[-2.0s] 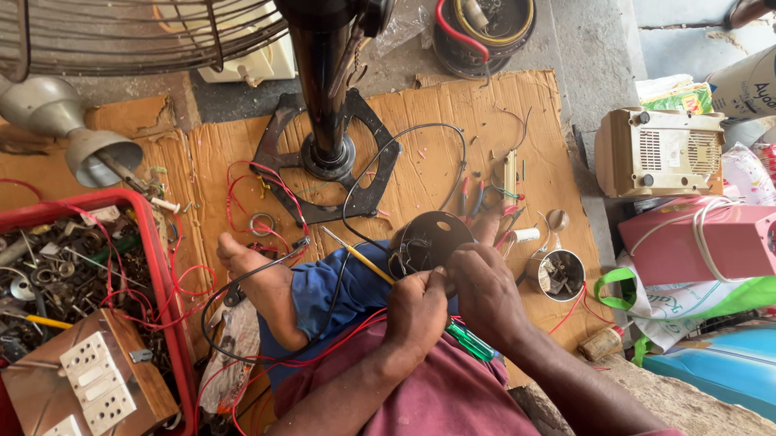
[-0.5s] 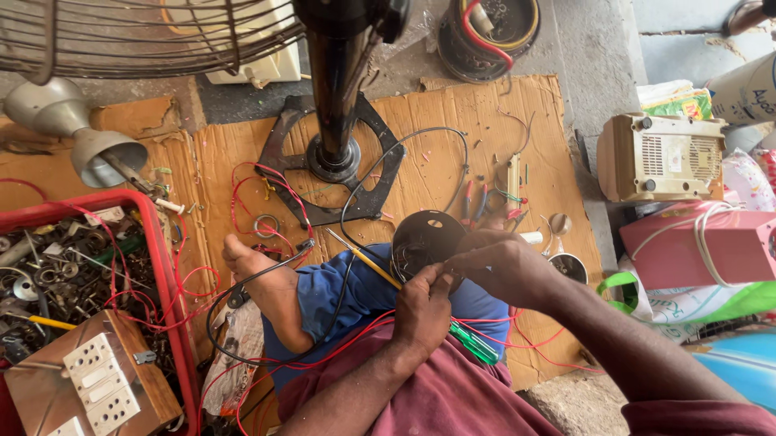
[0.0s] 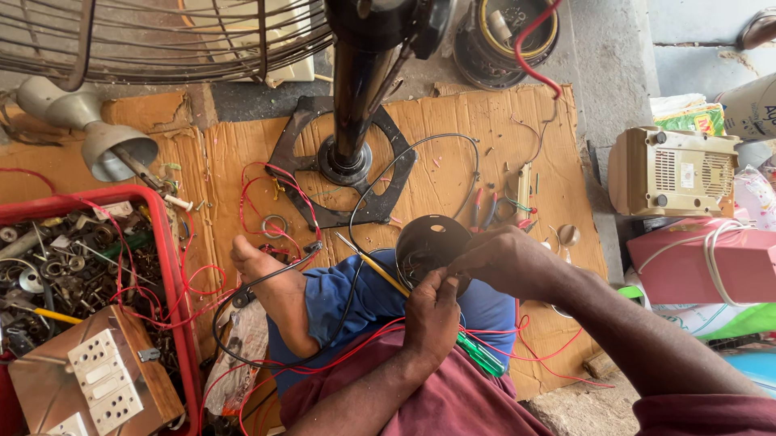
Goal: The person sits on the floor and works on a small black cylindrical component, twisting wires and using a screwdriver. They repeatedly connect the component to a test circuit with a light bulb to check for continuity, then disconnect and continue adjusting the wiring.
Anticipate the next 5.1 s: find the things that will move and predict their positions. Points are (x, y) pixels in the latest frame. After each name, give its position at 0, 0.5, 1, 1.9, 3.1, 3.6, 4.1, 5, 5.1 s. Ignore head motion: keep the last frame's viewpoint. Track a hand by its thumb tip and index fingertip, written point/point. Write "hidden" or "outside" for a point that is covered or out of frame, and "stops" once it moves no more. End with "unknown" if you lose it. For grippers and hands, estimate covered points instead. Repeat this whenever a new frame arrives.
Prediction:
black cylindrical housing with wires: (433, 248) (439, 248) (459, 266) (459, 263) (453, 248) (438, 232) stops
left hand: (453, 278)/(461, 271) (453, 276)/(456, 273) (480, 306)/(480, 298) (482, 302)/(477, 294) (463, 289)/(463, 273) (427, 276)/(411, 255) (458, 303)/(448, 284) (391, 277)/(392, 249) (405, 290)/(382, 242)
right hand: (473, 272)/(453, 270) (471, 275)/(466, 273) (504, 304)/(498, 307) (490, 296)/(489, 301) (482, 279)/(482, 279) (457, 252)/(469, 252) (450, 246)/(467, 250) stops

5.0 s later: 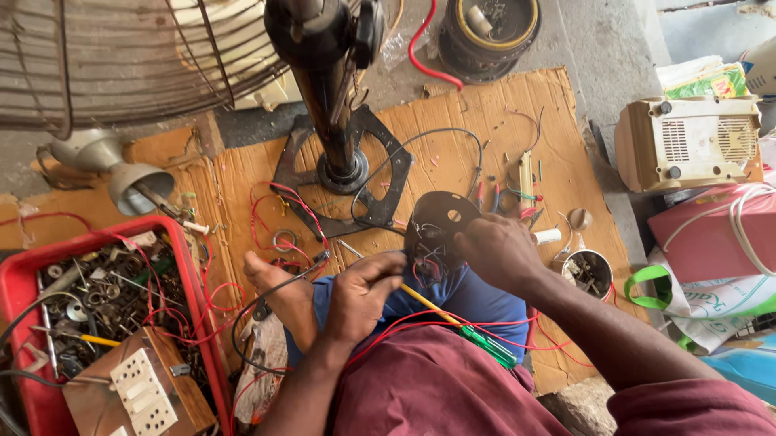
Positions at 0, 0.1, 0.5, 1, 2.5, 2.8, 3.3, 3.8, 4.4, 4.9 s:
black cylindrical housing with wires: (440, 229) (439, 228) (435, 228) (445, 225) (496, 168) (488, 180) (489, 189) (509, 173) stops
black plug with power cord: (320, 258) (320, 258) (320, 258) hidden (257, 290) (272, 272) (295, 246) (121, 398) (115, 378) (117, 377)
left hand: (397, 278)/(396, 251) (413, 290)/(387, 245) (450, 272)/(422, 228) (419, 251)/(414, 227) (275, 273)/(267, 261) (348, 257)/(338, 241) (313, 242)/(305, 238) (147, 380)/(125, 382) (125, 361)/(115, 363) (139, 350)/(127, 355)
right hand: (459, 238)/(476, 247) (457, 238)/(474, 247) (453, 228)/(463, 231) (506, 237)/(492, 198) (532, 160)/(515, 153) (541, 198)/(505, 170) (542, 205)/(505, 166) (517, 188)/(503, 162) (464, 203)/(452, 192) (512, 165)/(487, 160)

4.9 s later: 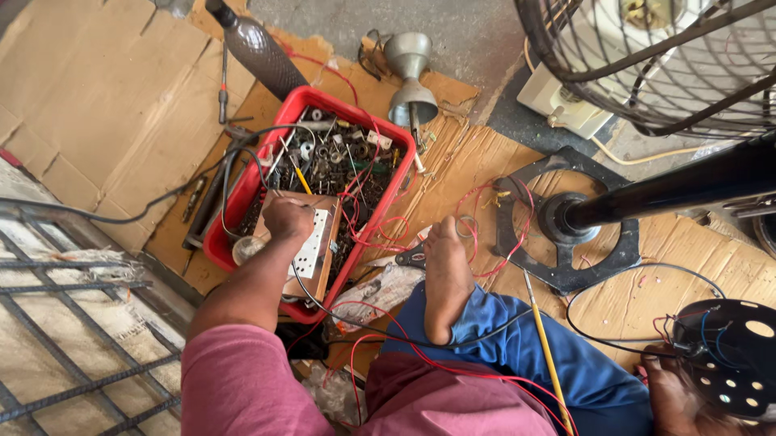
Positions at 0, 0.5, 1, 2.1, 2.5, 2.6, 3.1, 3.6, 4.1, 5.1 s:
black cylindrical housing with wires: (727, 355) (710, 359) (653, 341) (653, 358) (663, 353) (664, 353) stops
left hand: (310, 208)/(302, 204) (328, 191)/(318, 191) (629, 425)/(612, 321) (636, 433)/(628, 332) (628, 421)/(611, 325) (629, 421)/(613, 326) (627, 419)/(617, 320) stops
right hand: (739, 356)/(712, 327) (762, 435)/(737, 356) (680, 421)/(672, 353) (705, 379)/(663, 342) (701, 373)/(675, 336) (708, 369)/(672, 334) (698, 359)/(659, 331) (700, 366)/(673, 332) (712, 369)/(677, 335) (704, 367)/(668, 329)

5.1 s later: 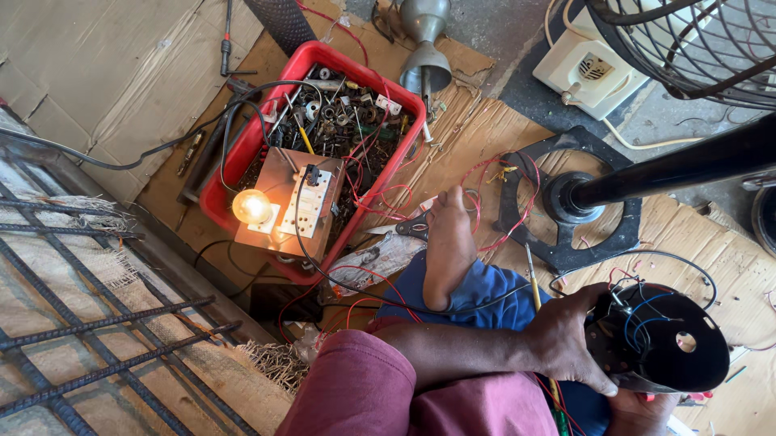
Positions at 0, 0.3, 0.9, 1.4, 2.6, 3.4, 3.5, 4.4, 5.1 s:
black cylindrical housing with wires: (657, 339) (658, 339) (659, 338) (658, 339) (657, 339) (627, 343) (629, 345) (633, 356) (645, 364)
left hand: (611, 390)/(614, 295) (612, 390)/(615, 295) (613, 388)/(614, 296) (612, 391)/(614, 300) (609, 385)/(614, 291) (599, 386)/(614, 295) (600, 387)/(616, 296) (607, 384)/(631, 303) (549, 332)/(545, 262)
right hand: (689, 350)/(657, 314) (700, 354)/(664, 317) (698, 351)/(660, 317) (697, 351)/(660, 319) (684, 343)/(650, 311) (659, 352)/(634, 322) (654, 347)/(629, 318) (657, 341)/(634, 311) (655, 358)/(637, 334)

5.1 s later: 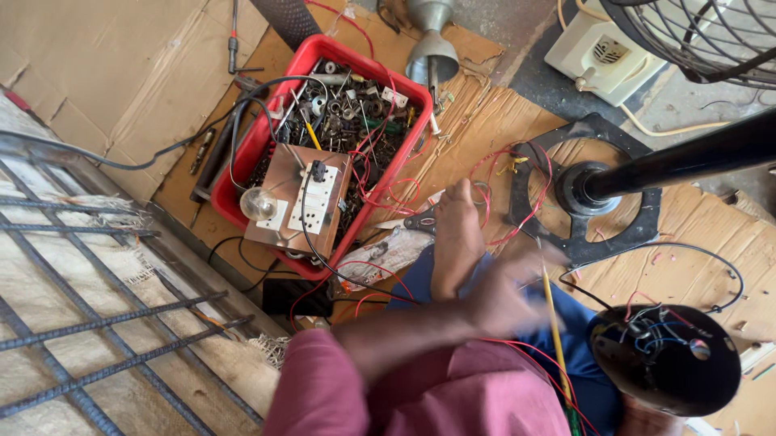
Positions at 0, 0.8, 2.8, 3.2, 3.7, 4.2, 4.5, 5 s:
black cylindrical housing with wires: (664, 360) (677, 364) (634, 325) (610, 320) (636, 323) (635, 321) (640, 325) (641, 327)
left hand: (561, 328)/(558, 256) (322, 167)/(320, 163) (460, 250)/(462, 228) (598, 372)/(602, 291) (598, 369)/(594, 292) (599, 368)/(593, 289) stops
right hand: (676, 354)/(657, 329) (683, 349)/(663, 325) (679, 319)/(659, 296) (673, 318)/(648, 294) (688, 325)/(658, 291) (689, 318)/(658, 292) (685, 315)/(650, 294) (694, 319)/(658, 293)

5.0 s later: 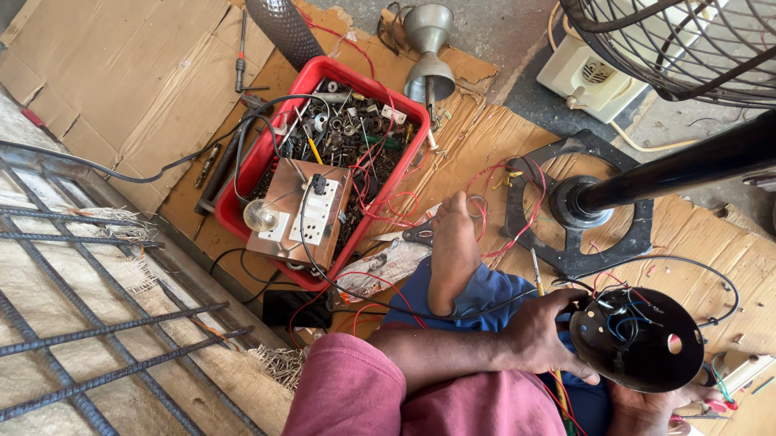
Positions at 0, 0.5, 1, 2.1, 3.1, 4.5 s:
black cylindrical housing with wires: (637, 339) (640, 342) (641, 341) (649, 350) (589, 347) (602, 349)
left hand: (593, 380)/(586, 298) (595, 381)/(584, 298) (597, 381)/(586, 301) (315, 186)/(313, 181) (329, 168)/(324, 174) (322, 175)/(321, 173)
right hand: (689, 332)/(654, 305) (690, 341)/(664, 311) (693, 340)/(664, 310) (692, 345)/(653, 315) (635, 326)/(611, 302) (647, 318)/(598, 298)

